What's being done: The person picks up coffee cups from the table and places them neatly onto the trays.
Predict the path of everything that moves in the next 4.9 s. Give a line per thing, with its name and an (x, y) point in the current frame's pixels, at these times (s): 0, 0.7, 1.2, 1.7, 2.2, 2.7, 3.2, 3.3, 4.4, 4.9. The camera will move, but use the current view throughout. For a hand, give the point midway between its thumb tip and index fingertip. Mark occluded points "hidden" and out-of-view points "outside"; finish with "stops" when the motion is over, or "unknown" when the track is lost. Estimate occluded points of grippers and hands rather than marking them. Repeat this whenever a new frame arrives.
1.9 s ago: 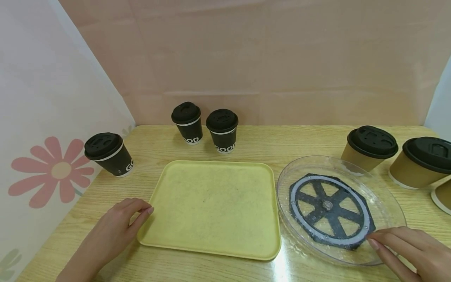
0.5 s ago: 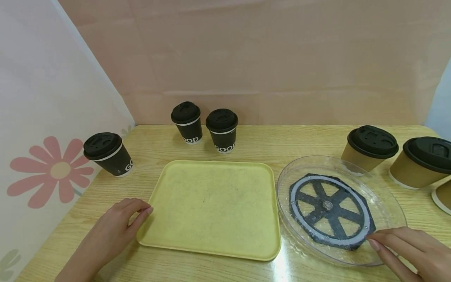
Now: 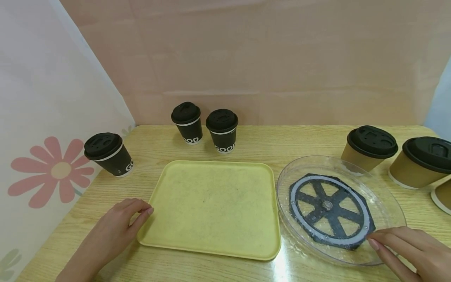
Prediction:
right hand: (376, 252) (374, 251) (375, 251) (376, 251) (377, 251) (381, 245) (387, 246) (387, 246) (380, 227) (379, 224)

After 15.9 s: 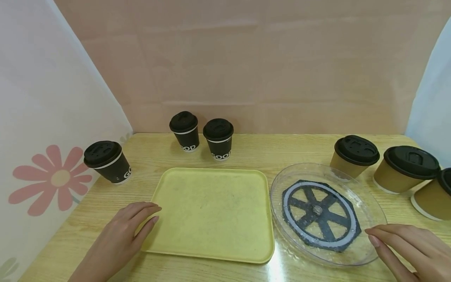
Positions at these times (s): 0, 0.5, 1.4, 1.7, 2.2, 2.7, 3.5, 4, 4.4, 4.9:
left hand: (159, 218) (158, 224) stops

